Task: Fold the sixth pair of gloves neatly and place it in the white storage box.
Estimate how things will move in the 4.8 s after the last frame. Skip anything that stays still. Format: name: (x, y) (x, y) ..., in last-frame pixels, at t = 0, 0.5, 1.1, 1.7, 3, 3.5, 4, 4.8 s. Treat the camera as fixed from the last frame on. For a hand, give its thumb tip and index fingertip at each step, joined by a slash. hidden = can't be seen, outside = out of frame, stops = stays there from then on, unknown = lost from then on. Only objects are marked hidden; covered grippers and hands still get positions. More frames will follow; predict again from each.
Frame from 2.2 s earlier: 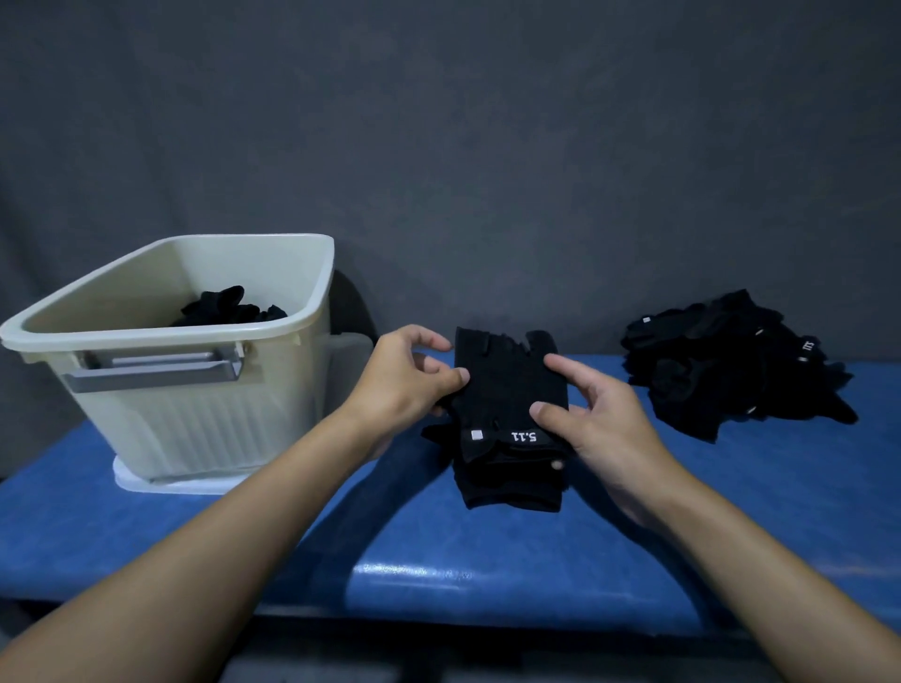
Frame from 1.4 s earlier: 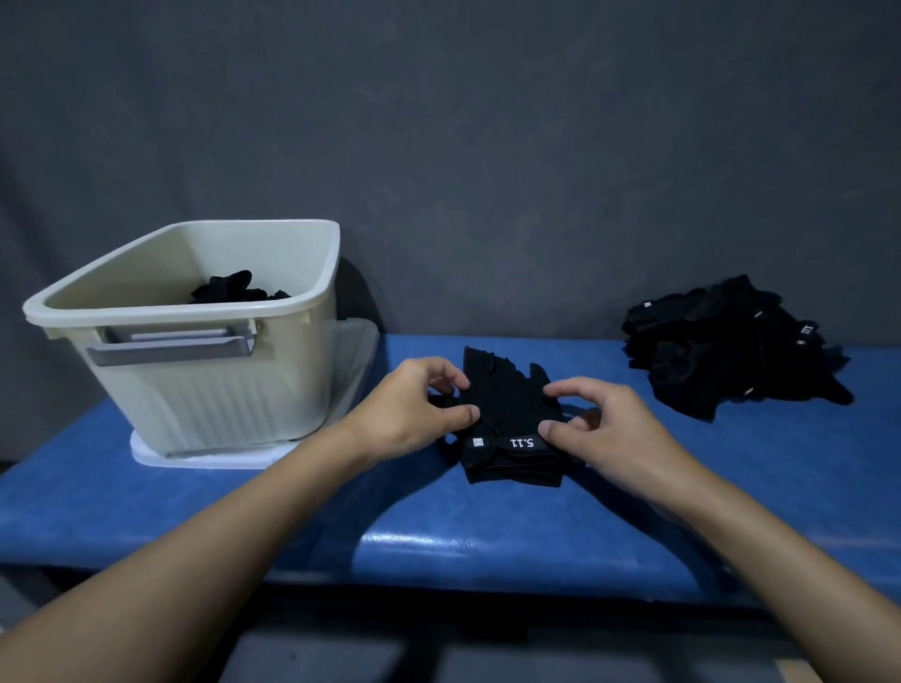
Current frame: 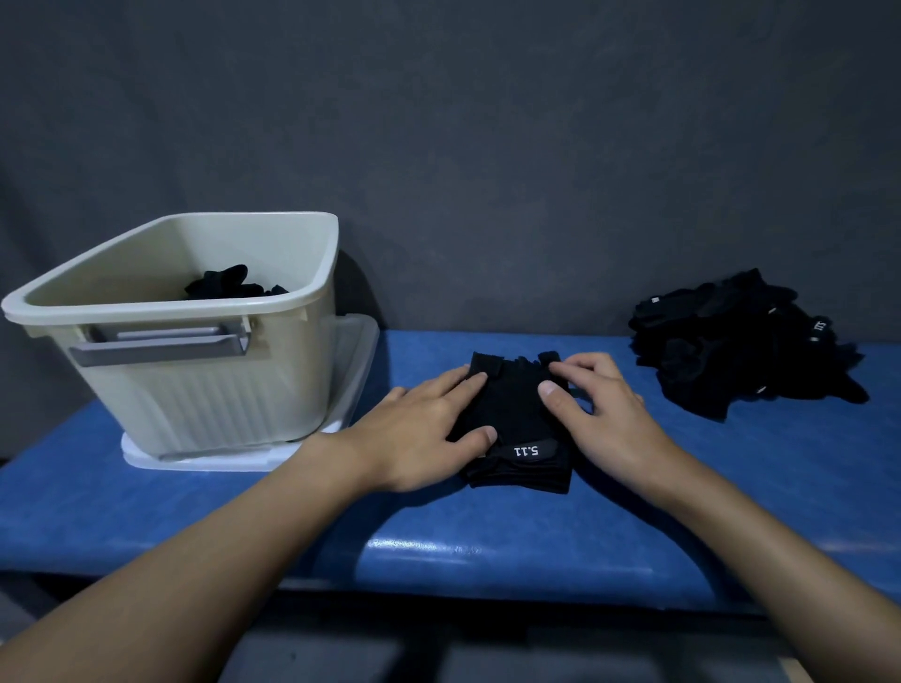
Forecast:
left hand: (493, 428)/(485, 364) (492, 437)/(484, 375) (439, 405)/(450, 406) (435, 390)/(447, 386) (498, 449)/(506, 417) (498, 434)/(493, 426) (494, 403)/(486, 372) (494, 406)/(482, 399)
right hand: (541, 383)/(544, 361) (525, 439)/(522, 393) (520, 440)/(498, 386) (514, 459)/(494, 412) (556, 459)/(530, 436) (563, 420)/(549, 403) (544, 407)/(544, 380) (527, 413)/(535, 378)

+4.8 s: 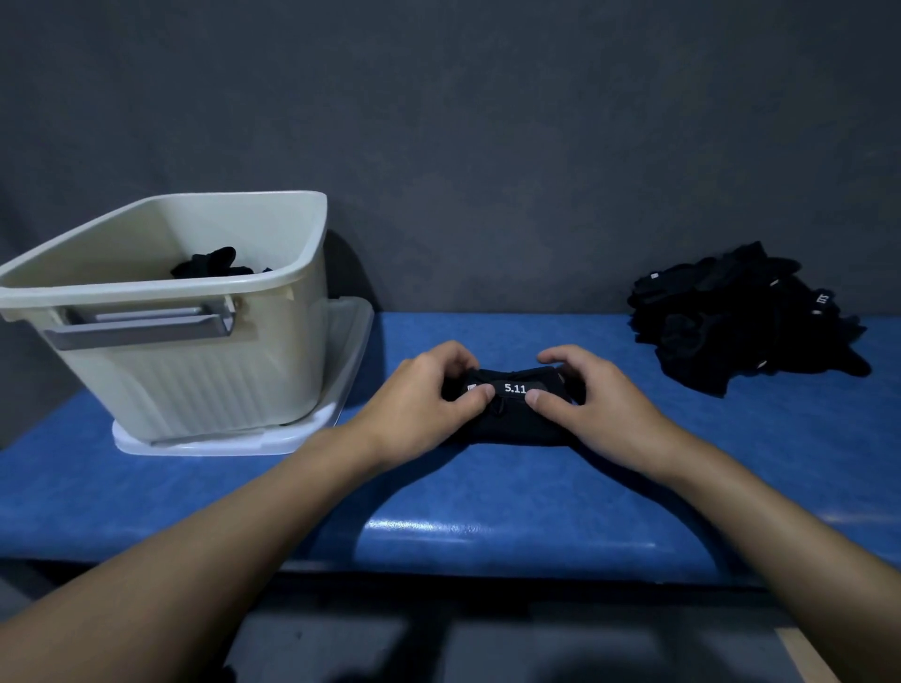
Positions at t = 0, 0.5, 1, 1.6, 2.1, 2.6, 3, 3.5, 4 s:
pair of black fingerless gloves: (514, 406) (527, 419) (557, 355) (415, 181) (195, 130) (233, 196) (263, 248) (267, 272) (259, 270)
left hand: (490, 385)/(478, 379) (501, 398)/(500, 352) (519, 335)/(465, 290) (428, 124)/(372, 48) (182, 69)/(138, 11) (143, 126)/(140, 111) (118, 173)/(158, 195) (121, 181)/(165, 208) (120, 185)/(171, 213)
right hand: (524, 392)/(532, 357) (530, 414)/(522, 355) (567, 366)/(582, 293) (433, 187)/(446, 95) (215, 123)/(212, 58) (225, 169)/(223, 124) (244, 222)/(248, 185) (255, 256)/(258, 224) (244, 276)/(264, 245)

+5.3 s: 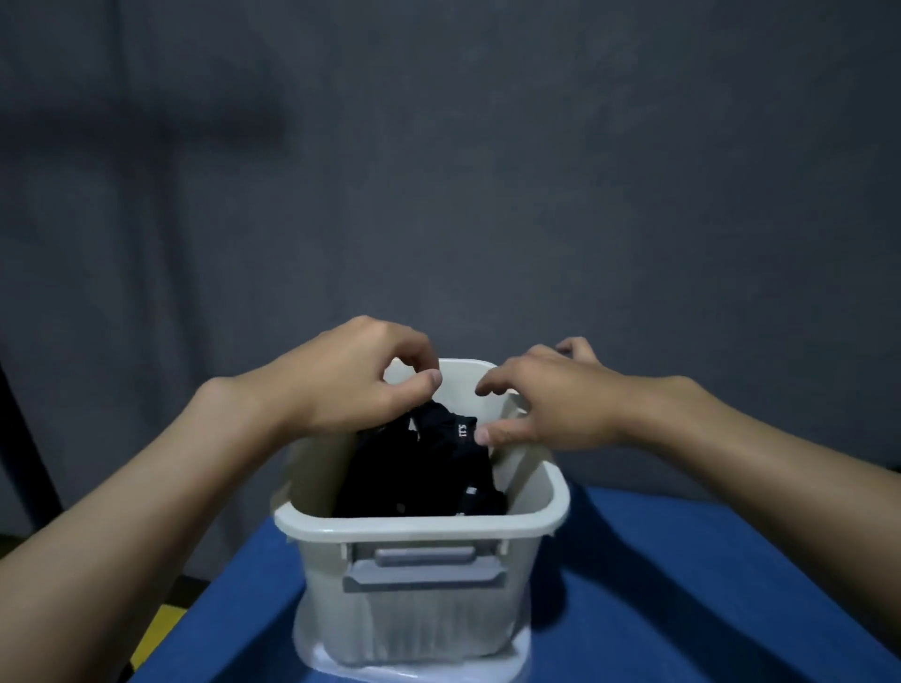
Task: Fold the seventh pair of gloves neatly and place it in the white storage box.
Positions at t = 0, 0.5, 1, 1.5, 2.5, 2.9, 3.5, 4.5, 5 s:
black fingerless glove: hidden hidden hidden outside (867, 659) (837, 650) (843, 656) (848, 661) outside
left hand: (438, 369)/(437, 379) (819, 471)/(778, 472) outside outside (706, 587)/(728, 591) (714, 617)/(715, 603) (723, 605)/(710, 594) (732, 616)/(717, 578) (795, 607)/(756, 566)
right hand: (467, 429)/(472, 384) (799, 532)/(773, 494) outside outside outside (843, 671)/(818, 604) (865, 659)/(858, 661) outside (878, 660)/(844, 642)

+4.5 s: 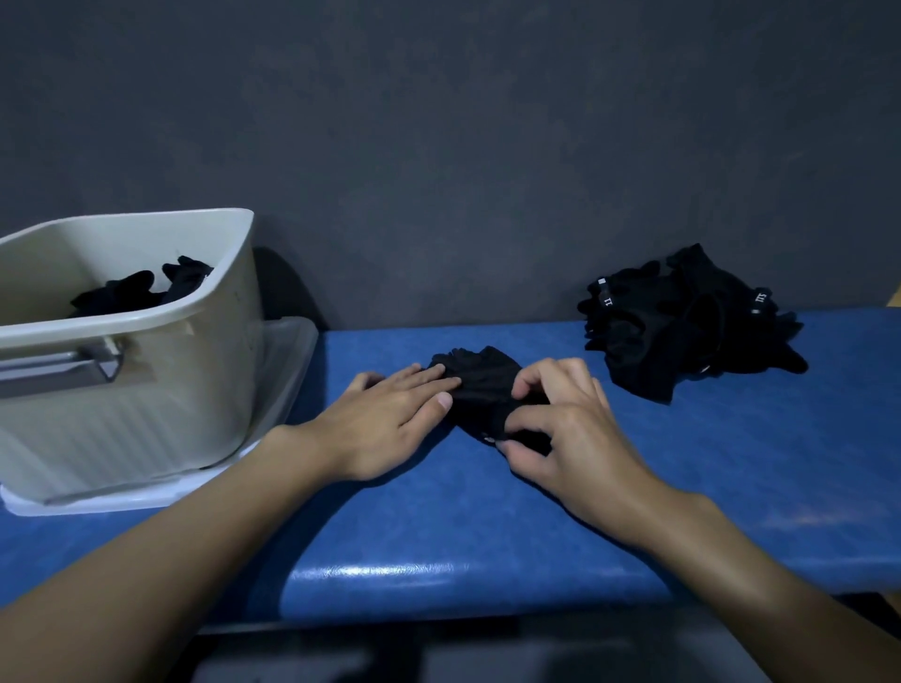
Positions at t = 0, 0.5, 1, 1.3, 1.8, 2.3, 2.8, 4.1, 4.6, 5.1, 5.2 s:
black fingerless glove: (486, 396) (495, 408) (485, 409) (477, 410) (468, 409) (475, 410) (503, 413) stops
black fingerless glove: (643, 341) (643, 341) (643, 341) (643, 341) (643, 341) (643, 341) (643, 341) (605, 327) (557, 314) (510, 392) (508, 393)
left hand: (446, 395)/(461, 374) (479, 372)/(476, 353) (502, 442)/(473, 377) (447, 404)/(446, 383) (456, 389)/(456, 366) (486, 433)/(475, 377) (604, 354)/(601, 316) (566, 290)/(562, 293) (498, 309)/(501, 307) (449, 411)/(473, 402) (448, 413)/(472, 395)
right hand: (499, 447)/(507, 448) (534, 397)/(520, 392) (517, 423)/(496, 375) (492, 421)/(479, 364) (479, 435)/(470, 370) (499, 448)/(485, 384) (661, 351)/(652, 333) (656, 308)/(650, 298) (592, 323)/(587, 299) (552, 443)/(535, 421) (532, 455)/(525, 407)

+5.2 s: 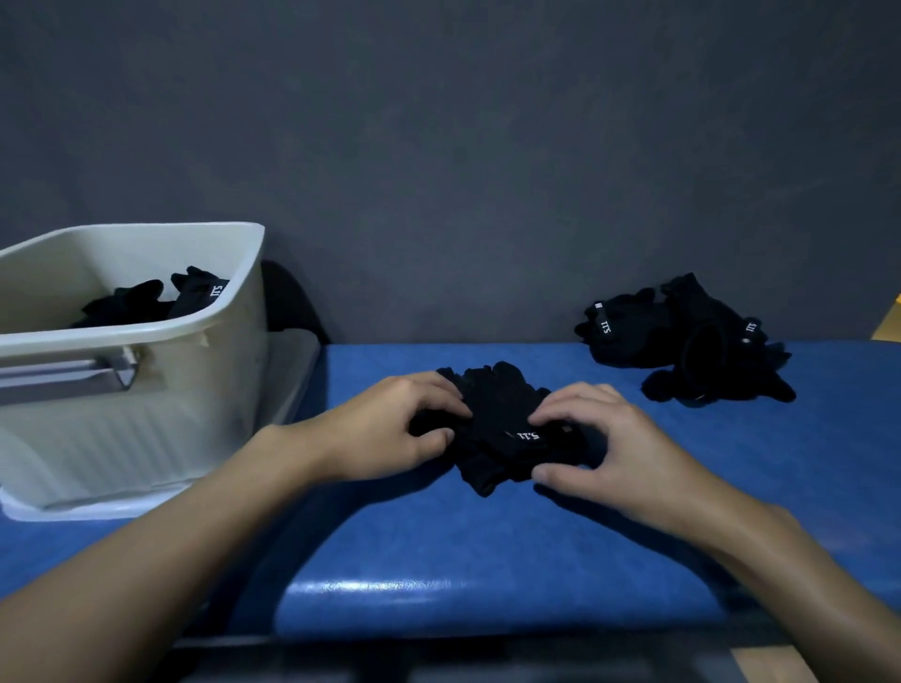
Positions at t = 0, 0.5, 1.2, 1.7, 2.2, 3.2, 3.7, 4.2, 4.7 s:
black fingerless glove: (507, 413) (519, 390) (599, 419) (603, 427) (609, 434) (602, 448) stops
black fingerless glove: (718, 363) (718, 363) (718, 363) (718, 363) (718, 363) (718, 363) (725, 359) (718, 330) (679, 333)
left hand: (448, 431)/(471, 413) (473, 382)/(499, 349) (550, 467)/(564, 427) (585, 470)/(597, 417) (597, 427)/(596, 396) (649, 381)/(641, 353) (726, 350)/(731, 338) (723, 302)/(738, 282) (636, 284)/(681, 271)
right hand: (530, 475)/(523, 427) (553, 394)/(548, 393) (657, 422)/(678, 414) (620, 466)/(620, 438) (640, 484)/(630, 458) (689, 425)/(677, 399) (709, 409)/(713, 368) (724, 391)/(732, 350) (693, 340)/(727, 291)

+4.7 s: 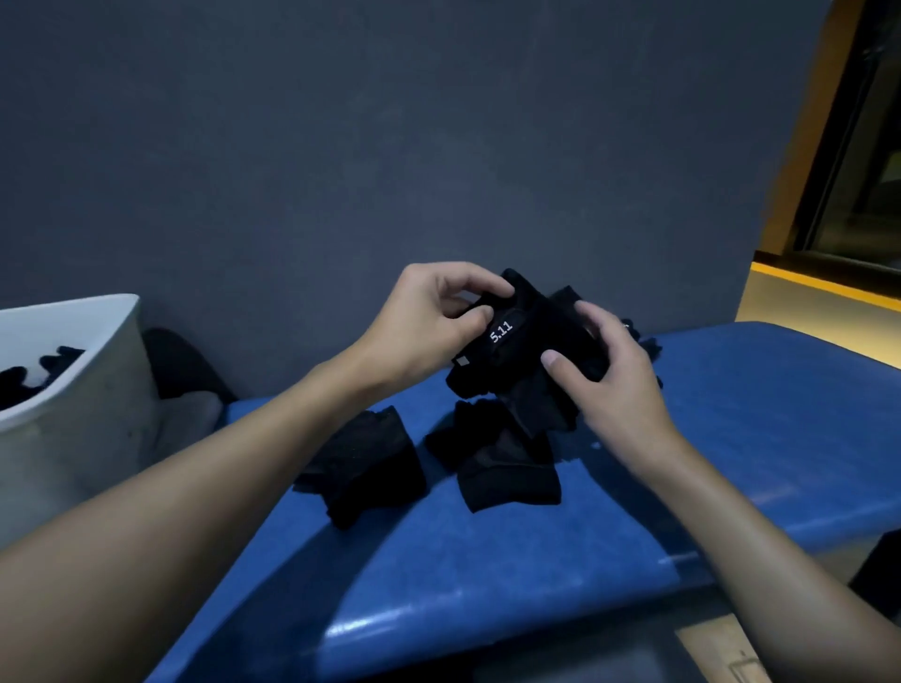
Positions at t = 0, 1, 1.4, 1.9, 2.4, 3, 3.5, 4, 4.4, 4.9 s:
black fingerless glove: (528, 349) (379, 424) (367, 418) (373, 394) (388, 433) (468, 391) (599, 369) (595, 447) (601, 441) (603, 446)
left hand: (481, 311)/(509, 297) (362, 380)/(347, 305) (348, 368)/(349, 340) (342, 397)/(329, 339) (364, 386)/(358, 348) (438, 345)/(435, 327) (550, 344)/(553, 337) (553, 391)/(550, 399) (539, 450)/(526, 403) (528, 400)/(519, 392)
right hand: (543, 353)/(569, 306) (398, 364)/(392, 362) (382, 370)/(389, 329) (417, 383)/(426, 365) (435, 425)/(443, 410) (505, 389)/(519, 369) (629, 400)/(627, 373) (597, 426)/(578, 413) (584, 453)/(591, 408) (572, 436)/(569, 403)

